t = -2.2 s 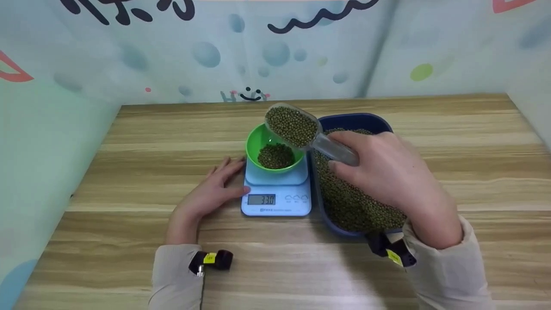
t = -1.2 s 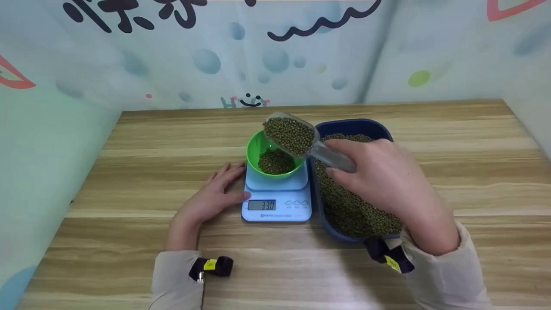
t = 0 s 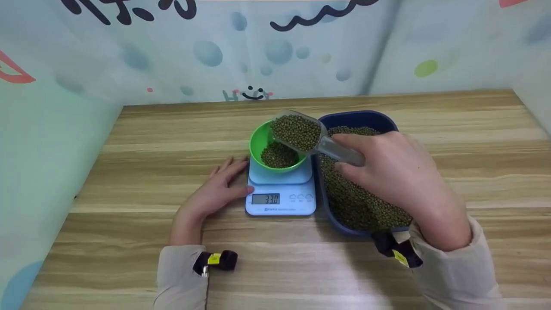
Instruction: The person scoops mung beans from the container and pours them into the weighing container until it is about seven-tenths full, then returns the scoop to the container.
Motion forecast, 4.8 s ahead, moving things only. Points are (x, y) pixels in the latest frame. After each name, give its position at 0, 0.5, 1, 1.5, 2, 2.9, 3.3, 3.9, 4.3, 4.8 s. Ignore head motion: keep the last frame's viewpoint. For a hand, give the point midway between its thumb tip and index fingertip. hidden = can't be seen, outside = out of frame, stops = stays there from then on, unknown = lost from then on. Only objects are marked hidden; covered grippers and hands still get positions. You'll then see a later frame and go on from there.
right hand: (333, 146) (331, 146) (331, 148) (332, 148) (332, 145) (333, 143) (333, 141) (336, 139) (340, 139) (340, 137)

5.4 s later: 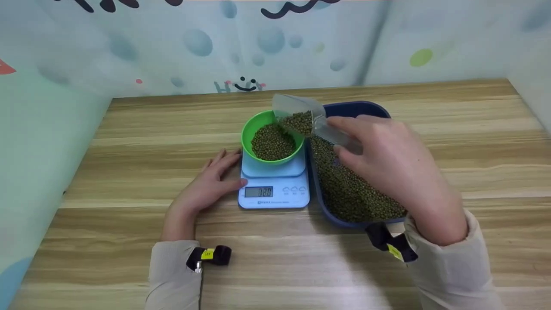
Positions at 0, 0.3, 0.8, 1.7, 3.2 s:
clear plastic scoop: (309, 123) (308, 124) (304, 125) (301, 126) (299, 116)

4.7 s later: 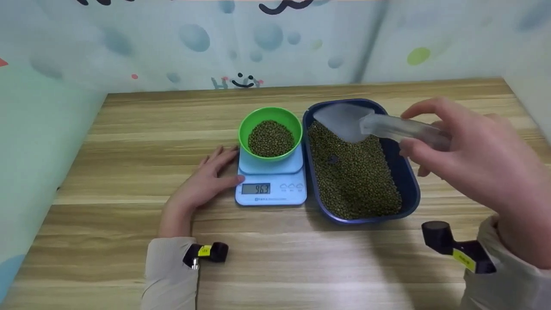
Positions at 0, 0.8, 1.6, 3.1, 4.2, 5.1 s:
clear plastic scoop: (366, 125) (405, 172) (405, 167) (351, 145) stops
right hand: (398, 127) (421, 130) (426, 153) (380, 162) (370, 153) (370, 150)

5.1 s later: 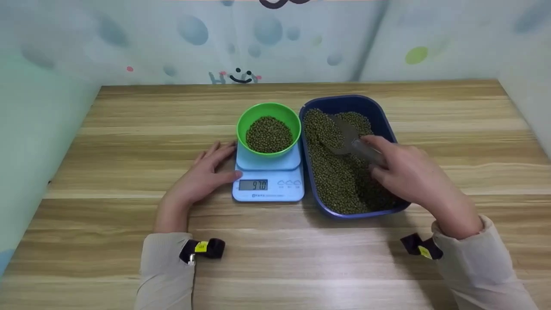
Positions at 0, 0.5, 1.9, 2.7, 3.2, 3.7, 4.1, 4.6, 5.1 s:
clear plastic scoop: (345, 140) (347, 142) (361, 137) (362, 123) (361, 122) (359, 124) (357, 127) stops
right hand: (366, 147) (369, 148) (388, 144) (388, 135) stops

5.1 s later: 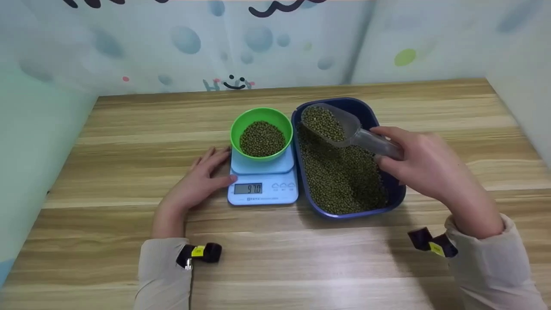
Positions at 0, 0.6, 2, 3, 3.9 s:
clear plastic scoop: (346, 131) (345, 133) (342, 139) (340, 133) (301, 123)
right hand: (375, 139) (373, 140) (367, 142) (369, 142) (327, 129)

